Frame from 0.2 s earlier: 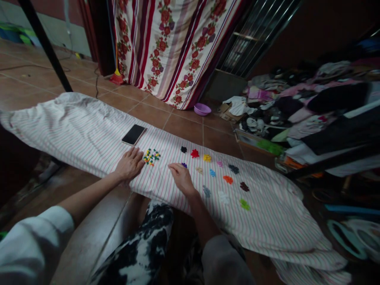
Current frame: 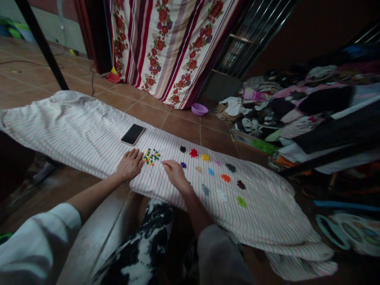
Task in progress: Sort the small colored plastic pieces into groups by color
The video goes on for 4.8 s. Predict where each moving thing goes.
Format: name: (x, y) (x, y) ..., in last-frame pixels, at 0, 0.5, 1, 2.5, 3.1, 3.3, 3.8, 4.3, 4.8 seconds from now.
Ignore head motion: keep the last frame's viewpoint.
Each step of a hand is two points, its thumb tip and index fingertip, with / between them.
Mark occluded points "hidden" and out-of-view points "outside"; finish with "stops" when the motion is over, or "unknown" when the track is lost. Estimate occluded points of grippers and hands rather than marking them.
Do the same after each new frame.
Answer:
small dark gray plastic piece: hidden (155, 152) (156, 151) (218, 165) (224, 164) (223, 165) (226, 163) hidden hidden
right hand: (166, 165)/(161, 164) (158, 154)/(155, 154) (157, 153)/(155, 154) (218, 163)/(217, 163) (224, 165)/(221, 165) (224, 166)/(221, 164) (226, 164)/(223, 162) (191, 155)/(186, 154) (159, 160)/(157, 158)

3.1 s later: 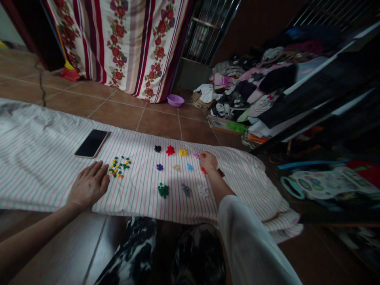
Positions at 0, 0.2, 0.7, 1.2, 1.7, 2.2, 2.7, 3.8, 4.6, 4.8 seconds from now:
small green plastic piece: hidden hidden hidden hidden (127, 164) (131, 165) (150, 164) (161, 182) hidden hidden
right hand: (202, 156)/(199, 156) (202, 157)/(199, 155) (203, 155)/(200, 153) (165, 154)/(161, 153) (130, 167)/(128, 165) (133, 168)/(129, 166) (153, 169)/(148, 166) (164, 184)/(159, 184) (138, 167)/(134, 165) (133, 163)/(130, 161)

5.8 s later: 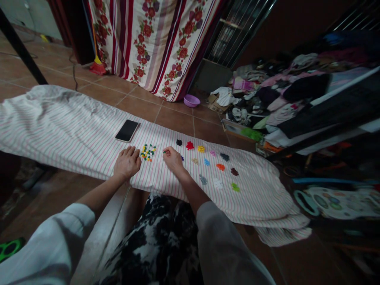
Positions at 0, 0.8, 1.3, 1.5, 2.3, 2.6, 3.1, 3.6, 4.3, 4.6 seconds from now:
small green plastic piece: (164, 151) (184, 167) (182, 170) hidden hidden hidden hidden hidden hidden hidden
right hand: (166, 155)/(163, 152) (188, 171)/(182, 168) (186, 172)/(180, 172) (177, 175)/(178, 171) (178, 174)/(174, 174) (178, 174)/(174, 174) (178, 173)/(174, 173) (178, 175)/(174, 173) (184, 173)/(177, 170) (183, 173)/(178, 169)

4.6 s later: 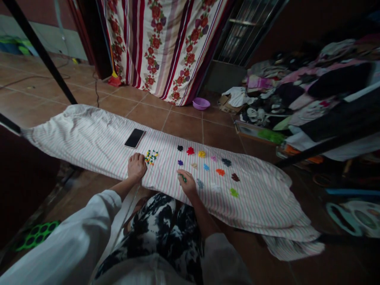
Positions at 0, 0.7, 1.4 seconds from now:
small orange plastic piece: (151, 164) (152, 164) (159, 162)
right hand: (180, 176)/(177, 173) (153, 165)/(153, 163) (159, 165)/(157, 163)

